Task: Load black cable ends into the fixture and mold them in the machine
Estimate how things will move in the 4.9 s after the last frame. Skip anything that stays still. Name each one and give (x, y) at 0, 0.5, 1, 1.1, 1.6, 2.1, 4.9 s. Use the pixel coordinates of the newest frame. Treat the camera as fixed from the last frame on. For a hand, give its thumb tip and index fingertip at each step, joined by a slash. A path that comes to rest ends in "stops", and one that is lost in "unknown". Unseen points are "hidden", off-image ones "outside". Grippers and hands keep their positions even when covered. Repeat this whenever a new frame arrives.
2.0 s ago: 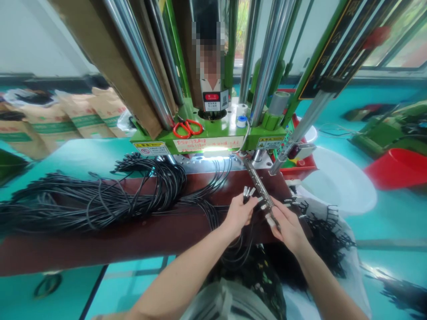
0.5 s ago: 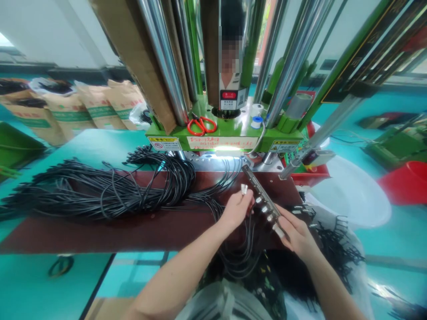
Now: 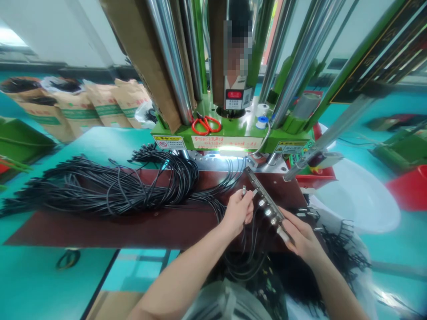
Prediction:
metal fixture bar: (266, 198) (262, 199) (265, 202) (265, 203) (258, 202) (272, 195) (248, 184)
bunch of black cables with metal plugs: (250, 244) (246, 245) (248, 244) (249, 243) (245, 244) (254, 232) (248, 217)
left hand: (256, 190)/(249, 200) (255, 192)/(247, 198) (253, 191)/(244, 203) (254, 192)/(244, 204) (251, 194)/(241, 203) (246, 198)/(243, 201) (239, 153)/(241, 154)
right hand: (281, 218)/(274, 207) (277, 222)/(269, 208) (280, 219)/(271, 208) (281, 220)/(271, 209) (275, 223)/(265, 207) (293, 212)/(286, 207) (272, 176)/(267, 177)

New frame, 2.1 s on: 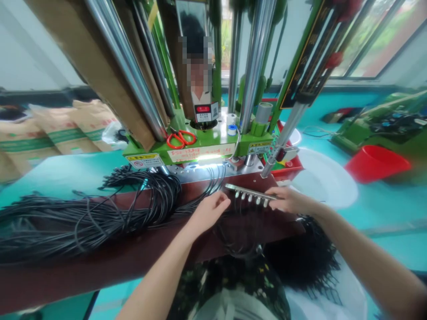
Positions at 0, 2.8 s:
metal fixture bar: (252, 192) (231, 187)
bunch of black cables with metal plugs: (243, 231) (236, 218)
left hand: (229, 200)/(228, 203) (218, 160)/(220, 160)
right hand: (271, 204)/(266, 201) (251, 176)/(246, 177)

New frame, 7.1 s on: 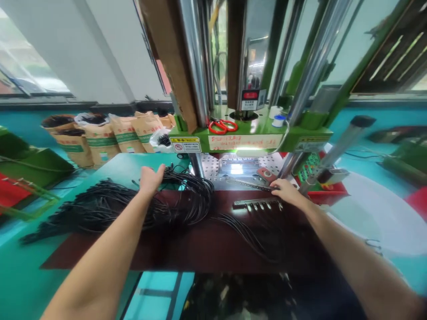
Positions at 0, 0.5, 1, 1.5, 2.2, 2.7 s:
metal fixture bar: (257, 203) (257, 201) (269, 191) (287, 195) (272, 190) (264, 189)
bunch of black cables with metal plugs: (264, 236) (267, 235) (271, 232) (284, 231) (280, 233) (277, 232)
right hand: (274, 190)/(270, 186) (292, 202)/(279, 201) (301, 203)/(292, 200) (317, 216)/(306, 209) (300, 206)/(288, 199) (296, 199)/(281, 193)

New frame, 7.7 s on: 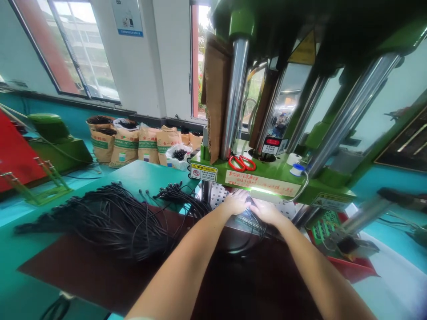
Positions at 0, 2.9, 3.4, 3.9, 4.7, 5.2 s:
bunch of black cables with metal plugs: (254, 233) (254, 247) stops
left hand: (251, 203)/(250, 196) (161, 311)/(155, 301) (162, 312)/(155, 299) (160, 311)/(152, 313) outside/(146, 306) outside

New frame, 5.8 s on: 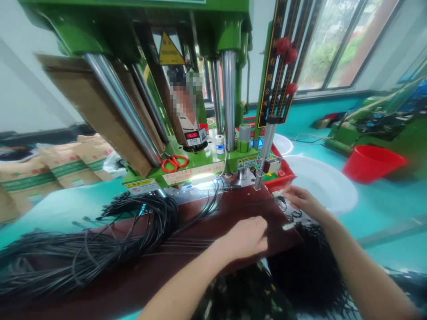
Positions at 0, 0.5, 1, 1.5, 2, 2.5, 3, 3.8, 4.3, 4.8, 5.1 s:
metal fixture bar: (204, 191) (204, 191) (204, 191) (204, 191) (204, 191) (218, 189) (237, 196) (254, 199) stops
bunch of black cables with metal plugs: (267, 231) (246, 225) (245, 227) (245, 228) (242, 230) (231, 228) (235, 237) (238, 240) (240, 241) (237, 243) (232, 239)
left hand: (263, 235)/(264, 232) (255, 229)/(250, 227) (252, 226)/(257, 233) (253, 209)/(258, 215) (251, 204)/(253, 212) (233, 197)/(235, 206) (241, 207)/(240, 214) unknown
right hand: (284, 193)/(286, 197) (262, 207)/(264, 209) (255, 186)/(247, 186) (247, 197)/(239, 196) (229, 201)/(223, 194) (235, 190)/(230, 189) (253, 210)/(248, 210) (263, 213)/(259, 205) (265, 213)/(261, 205) (259, 216)/(256, 207) (262, 213)/(259, 206)

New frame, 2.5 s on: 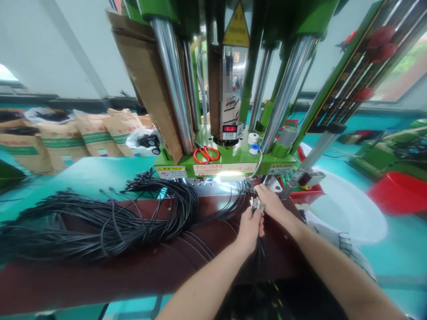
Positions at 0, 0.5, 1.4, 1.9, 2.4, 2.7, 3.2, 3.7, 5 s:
metal fixture bar: (242, 191) (265, 206) (293, 215) (292, 211) (287, 210) (290, 210) (284, 210) (283, 211) (273, 212)
bunch of black cables with metal plugs: (258, 238) (260, 246) (260, 252) (260, 256) (255, 257) (250, 251) (255, 254) hidden (249, 251)
left hand: (263, 205)/(261, 214) (271, 218)/(267, 225) unknown
right hand: (259, 196)/(253, 193) (279, 223)/(272, 221) (295, 230)/(287, 219) (296, 231)/(288, 219) (290, 233)/(283, 220) (293, 230)/(286, 220) (290, 232)/(282, 221) (289, 231)/(281, 220) (286, 233)/(278, 221)

